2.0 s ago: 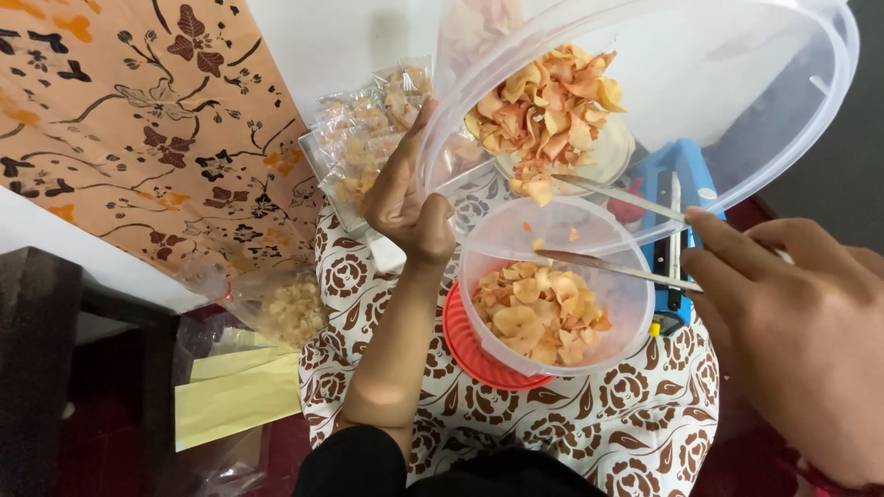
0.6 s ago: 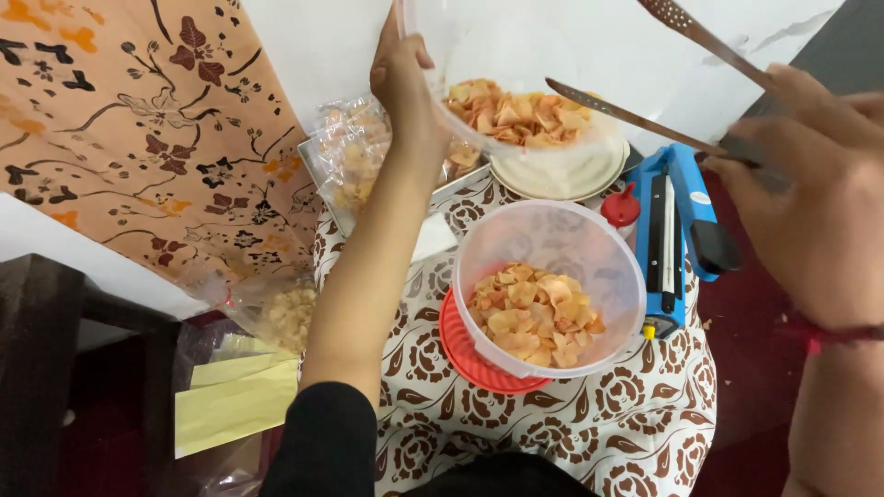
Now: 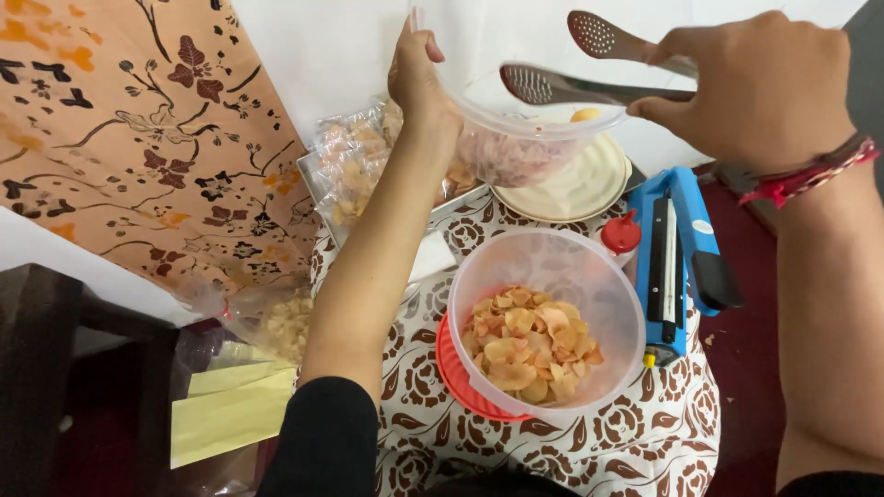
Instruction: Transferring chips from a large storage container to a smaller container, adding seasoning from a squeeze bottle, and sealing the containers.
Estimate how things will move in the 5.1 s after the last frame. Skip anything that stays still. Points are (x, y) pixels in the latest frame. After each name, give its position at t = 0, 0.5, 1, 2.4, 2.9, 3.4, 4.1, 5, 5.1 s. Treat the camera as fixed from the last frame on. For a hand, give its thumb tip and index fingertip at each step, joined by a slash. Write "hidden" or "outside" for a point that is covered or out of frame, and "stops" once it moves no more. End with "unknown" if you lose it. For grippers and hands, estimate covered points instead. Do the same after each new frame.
large clear plastic container: (541, 83) (527, 74) (517, 80) (521, 35) (524, 40) (561, 62) (544, 104) (546, 120) (546, 120)
metal tongs: (628, 72) (592, 79) (672, 271) (594, 302) stops
cream round lid: (566, 173) (566, 173) (566, 173) (566, 173) (604, 99) (592, 67) (567, 1) (563, 23) (564, 22)
left hand: (439, 59)/(428, 13) (429, 46)/outside (415, 49)/(398, 48) (406, 31)/outside (414, 36)/outside (487, 55)/(469, 21) (476, 47)/(473, 51) (482, 53)/(468, 54) (477, 37)/(459, 44)
right hand: (640, 102)/(668, 52) (597, 90)/(617, 56) (705, 333)/(671, 246) (626, 168)/(632, 171) (671, 52)/(676, 43) unknown

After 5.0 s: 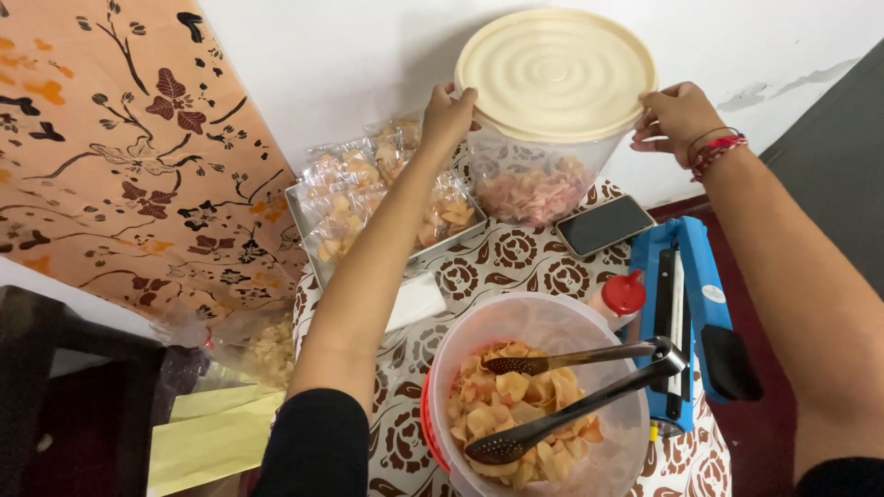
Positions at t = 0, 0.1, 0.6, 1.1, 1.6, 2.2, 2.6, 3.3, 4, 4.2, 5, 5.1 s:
small translucent plastic tub: (539, 400) (539, 400) (539, 400) (539, 400) (539, 400) (539, 400) (539, 400) (540, 421) (538, 452) (539, 422) (500, 318) (501, 315)
metal tongs: (586, 384) (586, 384) (586, 384) (586, 384) (586, 384) (586, 384) (586, 384) (577, 409) (602, 486) (626, 471) (630, 216) (598, 136)
cream round lid: (555, 73) (556, 73) (552, 75) (560, 72) (547, 84) (560, 76) (557, 79) (540, 117) stops
left hand: (471, 91)/(458, 90) (466, 76)/(448, 79) (526, 20)/outside (538, 72)/(494, 39) (544, 90)/(495, 45) (552, 90)/(504, 48) (539, 67)/(507, 41) (460, 332)/(455, 327) (459, 370)/(439, 380) (451, 362)/(428, 377) (418, 292)/(405, 310) (418, 293)/(405, 312)
right hand: (640, 93)/(650, 99) (650, 82)/(666, 89) (610, 56)/(643, 14) (583, 41)/outside (545, 41)/(577, 20) outside (602, 54)/(628, 20) (611, 377)/(619, 315) (653, 470)/(690, 399) (680, 449)/(705, 367) (664, 187)/(730, 165) (623, 120)/(687, 92)

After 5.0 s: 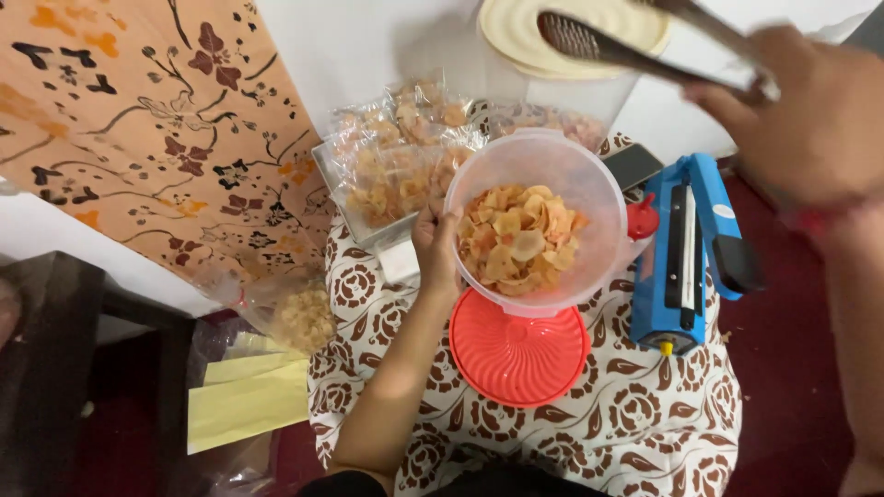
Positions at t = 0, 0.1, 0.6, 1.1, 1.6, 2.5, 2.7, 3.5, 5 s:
small translucent plastic tub: (535, 224) (535, 222) (530, 209) (546, 184) (539, 184) (551, 176) stops
metal tongs: (663, 44) (631, 12) (588, 28) (604, 27) stops
translucent seasoning squeeze bottle: (622, 246) (622, 246) (622, 246) (617, 246) (618, 259) (565, 143) (564, 146) (541, 126) (514, 165)
red nozzle bottle cap: (641, 218) (641, 218) (641, 218) (637, 216) (640, 232) (625, 94) (614, 94) (575, 76) (699, 88)
left hand: (457, 212)/(445, 229) (456, 214)/(445, 231) (455, 199)/(451, 209) (476, 170)/(467, 189) (477, 171)/(467, 195) (568, 181)/(539, 115) (562, 191)/(539, 129) (551, 177)/(528, 125) (522, 218)/(502, 148)
right hand: (683, 93)/(744, 68) (645, 42)/(704, 13) (615, 43)/(667, 20) (638, 237)/(671, 182) (618, 240)/(670, 206) (582, 90)/(645, 129) (578, 93)/(638, 126) (577, 88)/(572, 52) (668, 114)/(670, 59)

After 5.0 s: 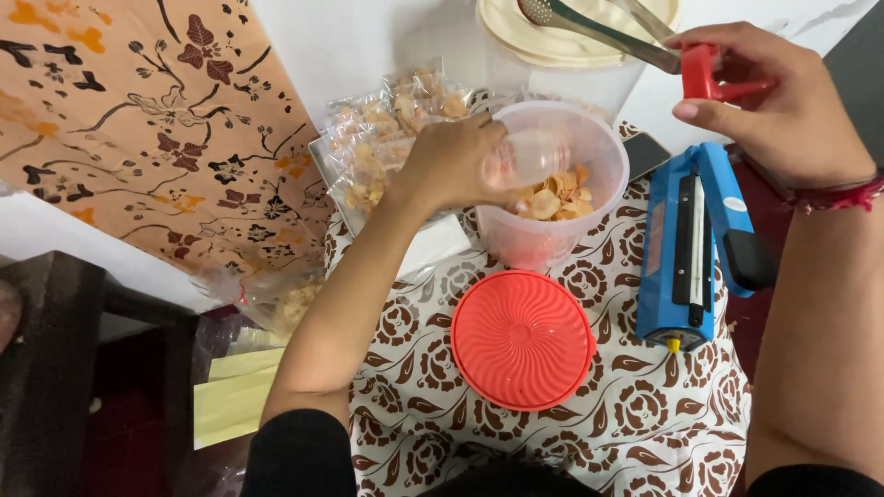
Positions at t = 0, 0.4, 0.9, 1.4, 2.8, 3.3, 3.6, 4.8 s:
translucent seasoning squeeze bottle: (514, 160) (513, 170) (525, 159) (533, 144) (498, 134) (495, 159) (510, 152) (499, 139)
red nozzle bottle cap: (707, 79) (715, 89) (716, 94) (718, 103) (711, 99) (702, 105) (704, 106) (654, 89)
left hand: (522, 216)/(501, 144) (520, 222)/(499, 142) (535, 222)/(503, 145) (549, 204)/(510, 136) (510, 142)/(479, 122) (507, 161)/(482, 137) (517, 166)/(488, 140) (500, 147)/(480, 130)
right hand: (675, 109)/(677, 49) (683, 121)/(685, 61) (683, 127)/(683, 67) (685, 132)/(685, 70) (680, 134)/(681, 68) (674, 138)/(671, 73) (675, 140)/(673, 73) (627, 115)/(639, 71)

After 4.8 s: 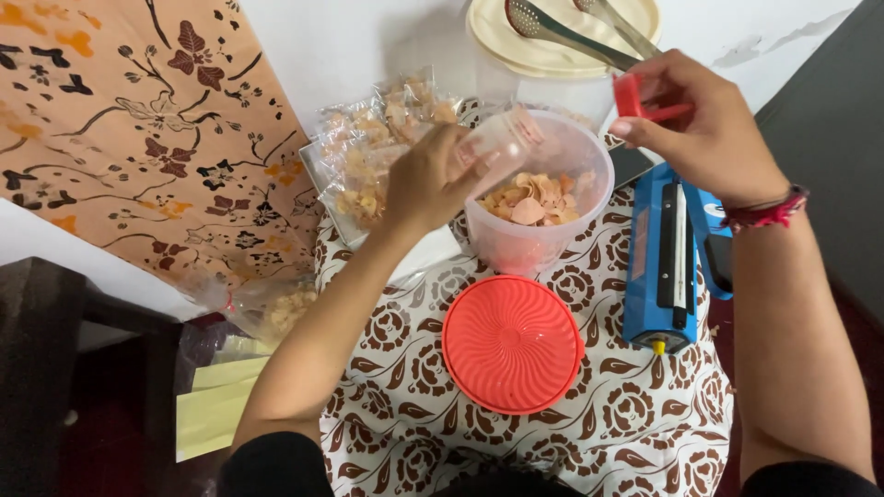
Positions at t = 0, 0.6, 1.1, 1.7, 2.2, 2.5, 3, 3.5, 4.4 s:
red ribbed round lid: (511, 344) (511, 344) (511, 344) (511, 344) (511, 344) (511, 344) (511, 344) (510, 343) (467, 354)
translucent seasoning squeeze bottle: (489, 149) (533, 180) (547, 168) (545, 153) (550, 143) (562, 170) (556, 248) (579, 287) (594, 293)
red nozzle bottle cap: (637, 104) (588, 108) (583, 100) (573, 77) (579, 66) (593, 80) (629, 209) (601, 259) (612, 267)
left hand: (490, 158)/(470, 140) (498, 155)/(556, 159) (566, 187)/(558, 166) (573, 163)/(551, 158) (579, 167)/(548, 150) (575, 178)/(588, 152) (558, 266)/(538, 208) (472, 308)/(447, 309) (425, 297)/(451, 302)
right hand: (612, 128)/(623, 87) (600, 146)/(554, 88) (572, 120)/(567, 102) (535, 76)/(525, 93) (552, 73)/(535, 76) (576, 95)/(543, 53) (584, 237)/(597, 172) (574, 270)/(632, 225) (550, 359)/(569, 313)

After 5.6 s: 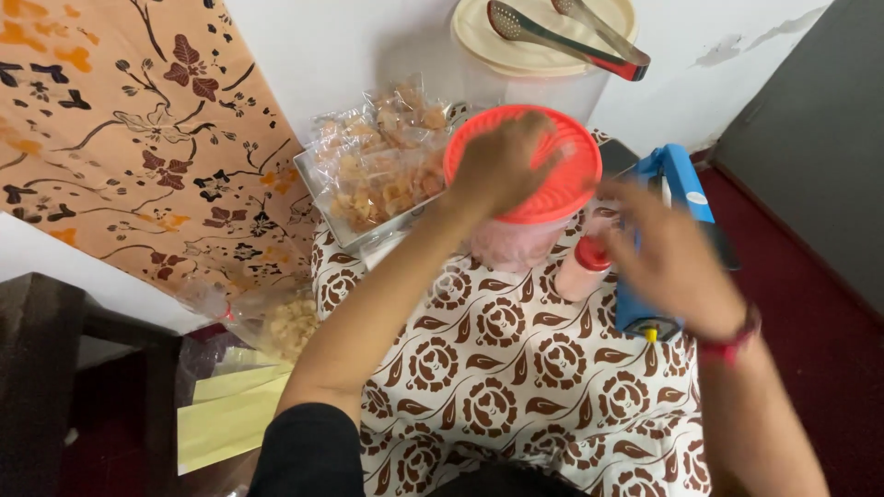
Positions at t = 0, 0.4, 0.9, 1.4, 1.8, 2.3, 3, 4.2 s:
small translucent plastic tub: (521, 207) (521, 207) (515, 207) (496, 264) (487, 297) (483, 309) (474, 374) (465, 437)
red ribbed round lid: (525, 163) (525, 153) (523, 165) (507, 236) (504, 268) (505, 270) (499, 291) (509, 324)
left hand: (565, 158)/(553, 134) (517, 148)/(490, 119) (518, 167)/(484, 130) (507, 211)/(478, 178) (508, 222)/(508, 189) (495, 219)/(498, 196) (421, 292)/(401, 246) (392, 351)/(383, 286)
right hand: (589, 222)/(589, 186) (534, 164)/(571, 120) (550, 143)/(564, 117) (537, 179)/(561, 190) (546, 108)/(560, 45) (516, 212)/(534, 146) (574, 288)/(586, 276) (632, 329)/(628, 323)

